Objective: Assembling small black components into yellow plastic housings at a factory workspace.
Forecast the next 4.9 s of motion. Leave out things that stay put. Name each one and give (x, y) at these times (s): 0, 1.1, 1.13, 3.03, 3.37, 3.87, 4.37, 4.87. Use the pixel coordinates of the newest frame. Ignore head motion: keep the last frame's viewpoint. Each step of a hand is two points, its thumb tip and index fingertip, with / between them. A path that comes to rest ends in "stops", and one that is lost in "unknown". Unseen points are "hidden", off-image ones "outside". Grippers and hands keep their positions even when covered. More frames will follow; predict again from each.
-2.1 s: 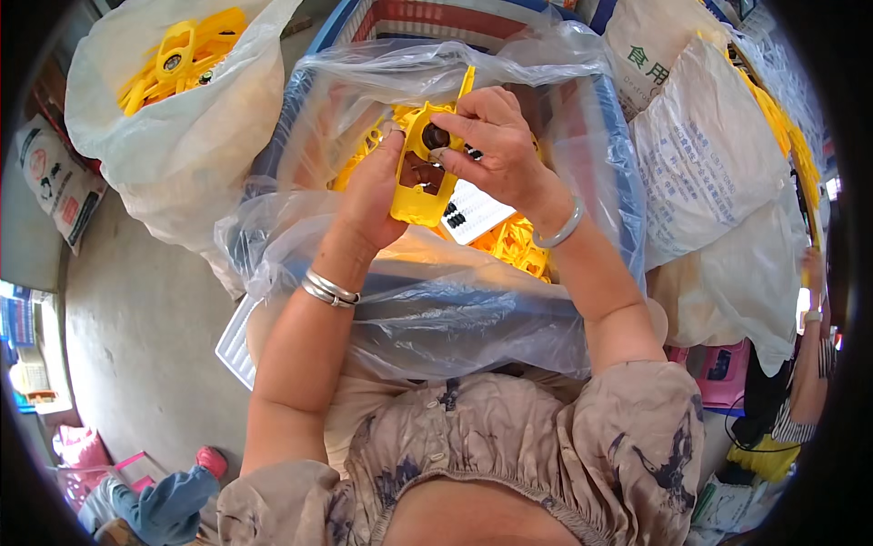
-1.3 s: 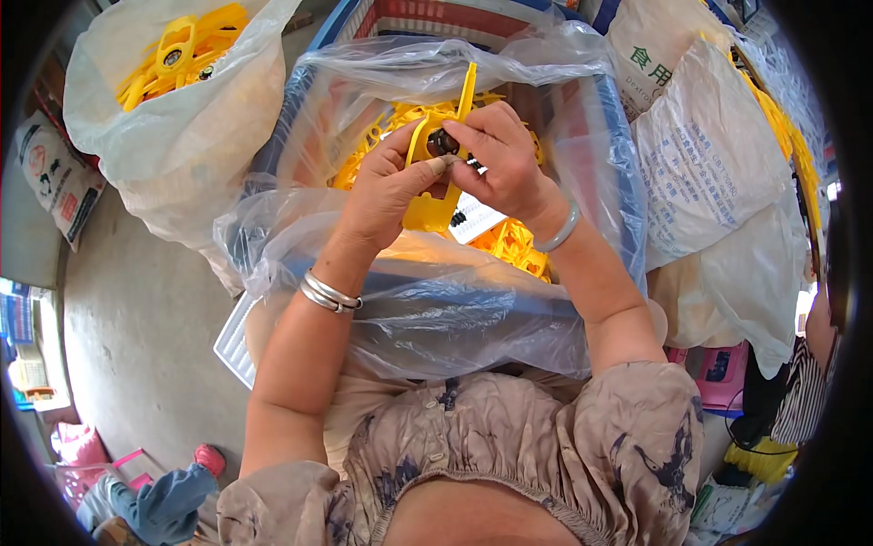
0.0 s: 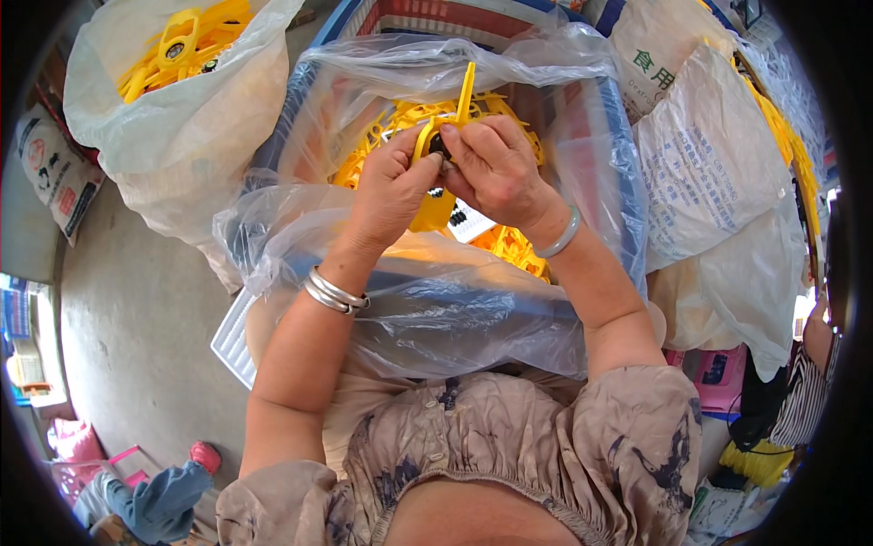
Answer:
yellow plastic housing: hidden hidden hidden (384, 138) (384, 138) (395, 148) (406, 157) (355, 164)
left hand: (439, 156)/(447, 128) (427, 145)/(444, 130) (427, 144)/(443, 131) (337, 123)/(339, 114) (323, 123)/(332, 114) (320, 125)/(332, 117) (411, 182)/(386, 113) (339, 119)/(357, 117)
right hand: (447, 164)/(447, 132) (461, 137)/(449, 132) (462, 138)/(449, 133) unknown

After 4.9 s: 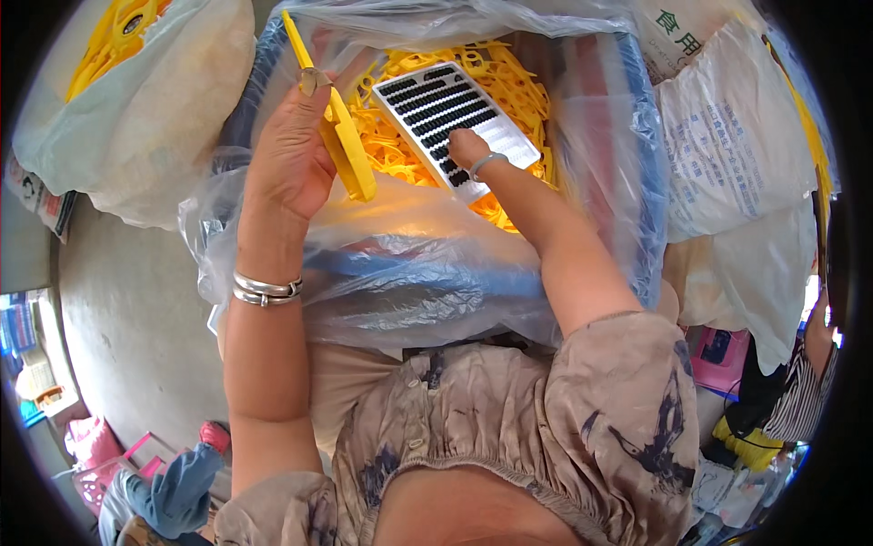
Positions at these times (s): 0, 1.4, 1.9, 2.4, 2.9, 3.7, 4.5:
yellow plastic housing: (338, 130) (403, 167) (422, 163) (429, 167) (433, 172) (429, 178) (430, 133)
small black ring component: hidden (462, 100) (477, 105) (438, 143) (442, 148) (442, 156) (429, 116)
left hand: (311, 81)/(336, 75) (392, 141)/(432, 110) (417, 143)/(434, 119) (404, 105)/(433, 125) (415, 109)/(436, 130) (425, 115)/(435, 135) (431, 133)/(438, 79)
right hand: (449, 146)/(453, 148) (481, 107)/(470, 90) (465, 119)/(464, 89) (458, 160)/(448, 128) (466, 164)/(444, 134) (464, 164)/(439, 143) (458, 122)/(450, 104)

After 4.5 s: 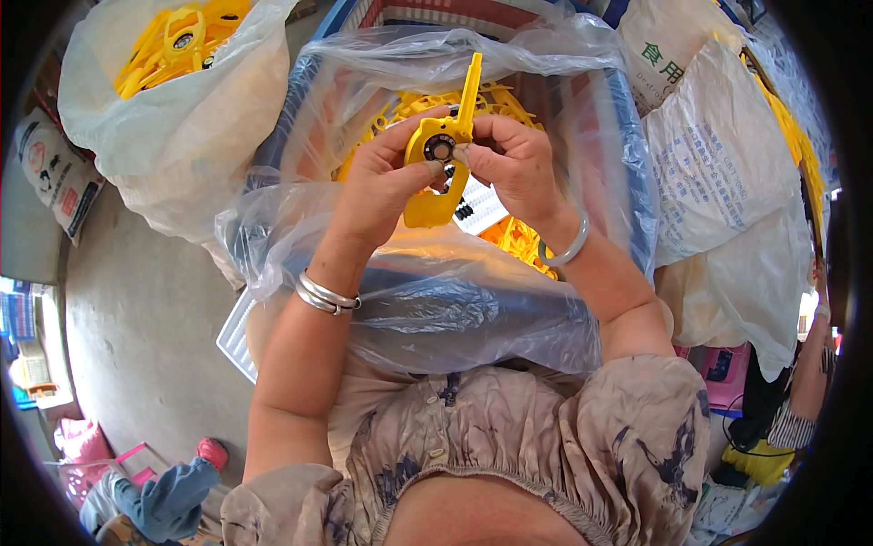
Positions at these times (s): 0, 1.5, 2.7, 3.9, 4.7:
yellow plastic housing: hidden hidden (393, 132) (369, 137) (380, 143)
left hand: (441, 163)/(446, 119) (369, 132)/(373, 119) (349, 126)/(348, 111) (352, 107)/(377, 106) (335, 106)/(411, 97)
right hand: (462, 154)/(456, 139) outside (414, 127)/(407, 125) (458, 199)/(456, 198) (448, 95)/(439, 85)

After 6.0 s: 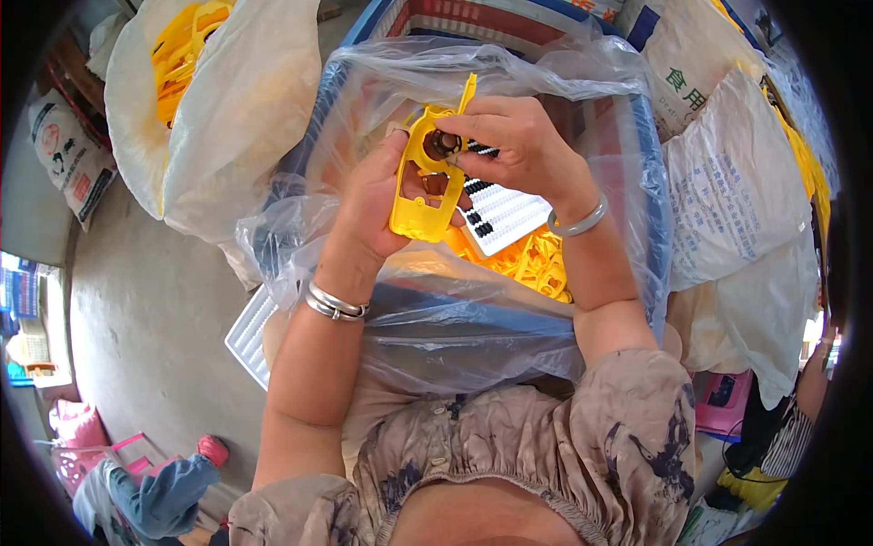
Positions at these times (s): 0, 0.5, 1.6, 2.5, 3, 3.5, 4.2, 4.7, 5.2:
yellow plastic housing: (430, 171) (430, 168) (429, 148) (436, 150) (432, 147) hidden hidden hidden hidden
small black ring component: (441, 142) (436, 140) (430, 129) (433, 130) (429, 126) hidden hidden hidden hidden
left hand: (395, 128)/(447, 137) (397, 128)/(442, 137) (426, 140)/(435, 121) (410, 134)/(426, 120) (406, 126)/(411, 104) (375, 132)/(380, 124) (367, 132)/(380, 125) (367, 130)/(380, 123) (375, 116)/(437, 152)
right hand: (464, 155)/(447, 127) (452, 151)/(447, 126) (439, 146)/(443, 127) (455, 128)/(445, 113) (464, 125)/(458, 108) outside (434, 287)/(436, 280) (428, 223)/(436, 216) (437, 134)/(431, 122)

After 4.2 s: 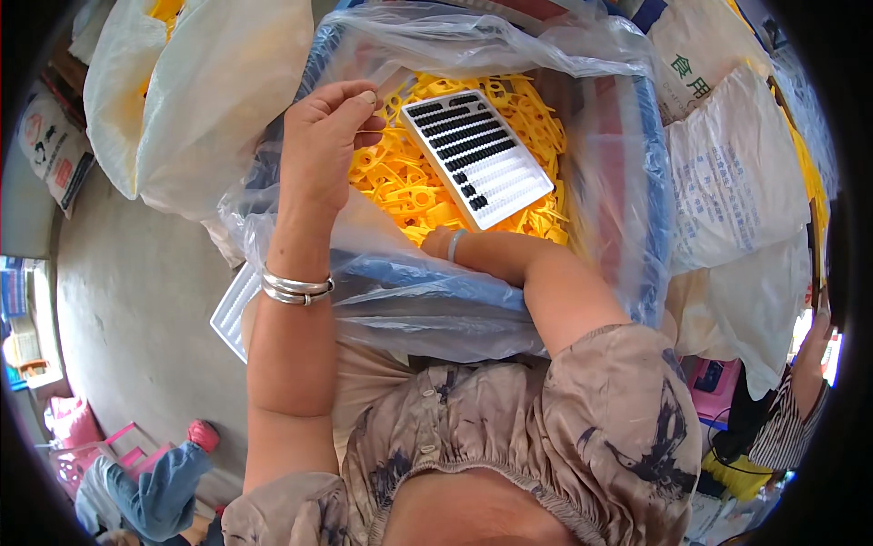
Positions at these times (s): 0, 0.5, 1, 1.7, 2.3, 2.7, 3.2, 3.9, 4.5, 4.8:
yellow plastic housing: hidden hidden (445, 118) (416, 132) (374, 94) (386, 88) (406, 106) (506, 144) (519, 138) (528, 161)
small black ring component: hidden hidden hidden hidden hidden hidden (479, 82) (532, 149) (553, 140) (542, 143)
left hand: (363, 95)/(376, 88) (363, 93)/(377, 86) (372, 78)/(438, 119) (411, 121)/(417, 88) (341, 90)/(390, 71) (313, 92)/(402, 63) (354, 89)/(440, 71) (517, 166)/(531, 107) (477, 130)/(526, 116) (499, 141)/(533, 142)
right hand: (425, 261)/(426, 253) (420, 195)/(428, 188) (442, 98)/(435, 85) (508, 55)/(498, 62) (464, 176)/(462, 177) (468, 161)/(468, 162) (503, 87)/(496, 74) (539, 159)/(537, 140) (552, 164)/(561, 133) (543, 165)/(550, 136)

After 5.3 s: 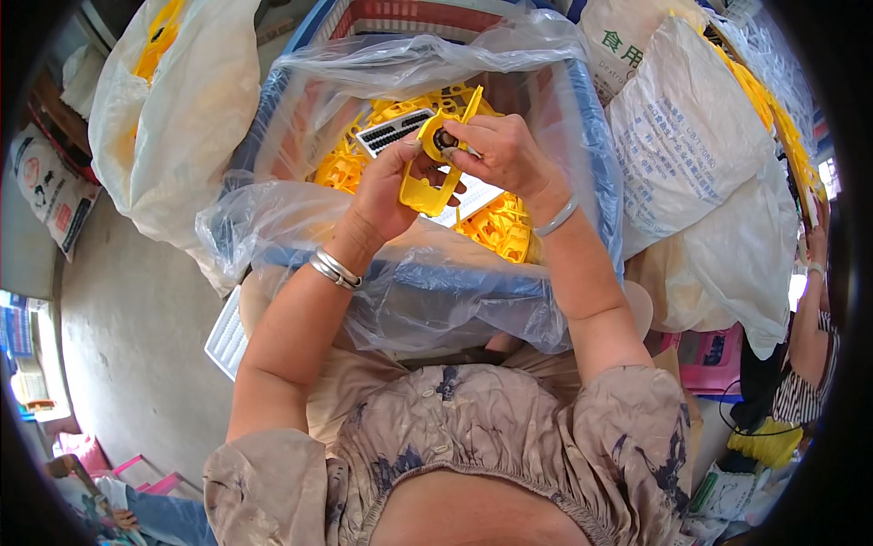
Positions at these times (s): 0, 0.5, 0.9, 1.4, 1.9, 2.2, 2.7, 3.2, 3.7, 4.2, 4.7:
yellow plastic housing: (435, 161) (428, 164) (431, 156) (432, 157) (431, 160) (428, 160) (422, 148) (426, 178) (414, 163) outside hidden
small black ring component: (445, 139) (437, 144) (434, 134) (438, 134) (431, 139) (427, 140) (420, 129) (421, 165) (411, 150) hidden hidden
left hand: (420, 144)/(445, 136) (410, 141)/(440, 136) (417, 149)/(433, 120) (416, 149)/(439, 121) (426, 149)/(430, 125) (424, 149)/(426, 123) (408, 137)/(415, 112) (424, 178)/(425, 130) (411, 163)/(398, 106) (412, 143)/(409, 131) (330, 121)/(329, 111)
right hand: (451, 154)/(448, 129) (447, 158)/(444, 132) (442, 147)/(445, 133) (451, 143)/(450, 131) (436, 151)/(443, 143) (432, 154)/(441, 144) (448, 133)/(441, 116) (437, 156)/(427, 144) (426, 150)/(423, 144) outside (404, 100)/(404, 96)

